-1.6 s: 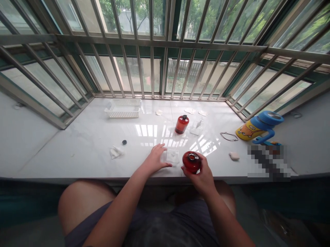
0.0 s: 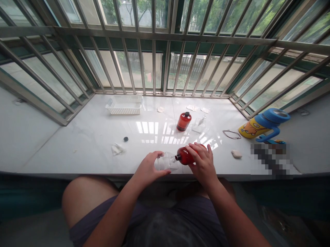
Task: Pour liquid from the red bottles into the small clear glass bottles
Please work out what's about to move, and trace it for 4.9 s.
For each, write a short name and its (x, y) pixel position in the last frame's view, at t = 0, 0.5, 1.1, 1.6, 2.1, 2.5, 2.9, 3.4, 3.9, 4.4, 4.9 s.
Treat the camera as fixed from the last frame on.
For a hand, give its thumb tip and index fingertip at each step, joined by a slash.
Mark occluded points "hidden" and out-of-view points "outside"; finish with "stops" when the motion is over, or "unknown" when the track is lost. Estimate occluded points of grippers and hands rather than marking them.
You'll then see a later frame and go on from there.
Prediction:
red bottle with white label: (189, 155) (192, 153) (192, 152) (192, 150) stops
right hand: (192, 158)/(186, 147) (192, 157)/(185, 147) (191, 154)/(185, 146) (191, 153)/(184, 146) stops

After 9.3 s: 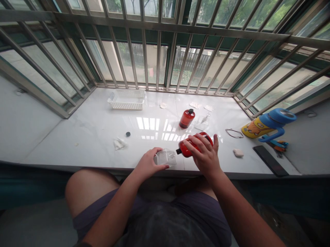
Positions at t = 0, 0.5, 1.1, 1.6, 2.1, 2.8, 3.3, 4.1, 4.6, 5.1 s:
red bottle with white label: (195, 145) (195, 144) (195, 144) (194, 144) (193, 143) (192, 143) (190, 143) (188, 144) (181, 149) (178, 144)
left hand: (168, 167)/(163, 152) (168, 167)/(163, 151) (168, 167)/(163, 152) (168, 167)/(163, 152) (168, 167)/(163, 152) (167, 167)/(163, 152) (167, 167)/(163, 152) (166, 167)/(162, 152) (160, 163)/(157, 148) (133, 135)/(134, 130)
right hand: (193, 146)/(184, 142) (193, 146)/(184, 142) (193, 146)/(183, 142) (194, 146)/(182, 141) (193, 145)/(182, 142) (190, 144)/(180, 142) (189, 146)/(178, 144) (187, 146)/(176, 144) (176, 153)/(185, 140) (171, 152)/(186, 137)

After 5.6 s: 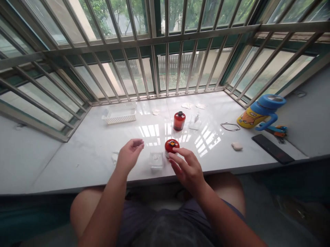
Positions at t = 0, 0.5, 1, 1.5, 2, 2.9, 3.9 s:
red bottle with white label: (172, 148) (172, 148) (171, 148) (173, 149) (172, 147) (175, 139) (175, 140)
small black screw cap: (143, 147) (173, 145) (172, 144) (173, 144) (173, 143) (176, 133) (176, 133)
small white bottle top: (122, 155) (122, 155) (122, 155) (122, 155) (122, 155) (125, 154) (154, 157)
left hand: (143, 145)/(142, 142) (168, 155)/(165, 140) (174, 155)/(174, 138) (174, 155)/(174, 138) (173, 155)/(174, 138) (122, 156)/(127, 151) (153, 159)/(154, 153)
right hand: (172, 162)/(169, 154) (174, 150)/(170, 143) (174, 146)/(169, 141) (176, 149)/(179, 146) (176, 151)/(181, 142) (175, 138)/(176, 130) (172, 157)/(170, 153)

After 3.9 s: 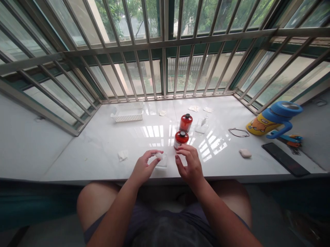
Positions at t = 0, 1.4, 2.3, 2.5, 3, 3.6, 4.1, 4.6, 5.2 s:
red bottle with white label: (181, 141) (181, 141) (181, 141) (181, 141) (181, 141) (185, 138) (155, 148) (137, 145) (139, 143)
square clear glass bottle: (161, 161) (159, 161) (160, 162) (162, 164) (179, 163) (216, 140) (212, 139) stops
small black screw cap: (183, 134) (183, 134) (183, 134) (183, 134) (183, 134) (184, 135) (154, 145) (134, 141) (137, 140)
small white bottle top: (159, 156) (159, 160) (160, 160) (162, 161) (181, 160) (219, 136) stops
left hand: (159, 158)/(160, 153) (160, 166)/(158, 152) (165, 169)/(161, 155) (165, 168)/(163, 156) (184, 173)/(175, 150) (192, 140)/(188, 131) (161, 148)/(158, 142) (141, 142)/(137, 138) (141, 141)/(138, 137)
right hand: (178, 157)/(176, 153) (163, 166)/(170, 154) (162, 163)/(169, 156) (166, 164)/(172, 158) (183, 159)/(190, 156) (218, 133)/(225, 131) (193, 124)/(197, 118) (178, 122)/(184, 114) (179, 121)/(185, 112)

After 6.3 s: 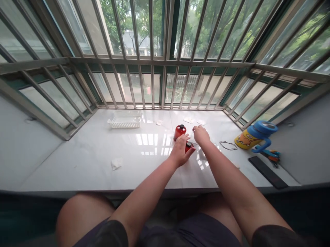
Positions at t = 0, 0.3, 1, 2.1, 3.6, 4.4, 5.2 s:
red bottle with white label: (189, 148) (185, 138) stops
red bottle with black cap: (179, 132) (181, 130) (153, 143) (128, 150) (141, 159) (144, 153) (144, 152)
clear glass bottle with white pump top: hidden hidden (187, 136) (165, 141) (167, 162) (179, 161) (179, 162)
small black screw cap: (189, 144) (188, 131) stops
left hand: (194, 148)/(190, 138) (188, 131)/(180, 123) (158, 140)/(154, 134) (132, 146)/(128, 141) (143, 152)/(141, 151) (149, 148)/(146, 142) (149, 147)/(145, 145)
right hand: (195, 131)/(193, 131) (195, 131)/(193, 131) (184, 131)/(185, 130) (207, 154)/(199, 140) (164, 153)/(164, 155) (176, 154)/(181, 154) (176, 153)/(179, 154)

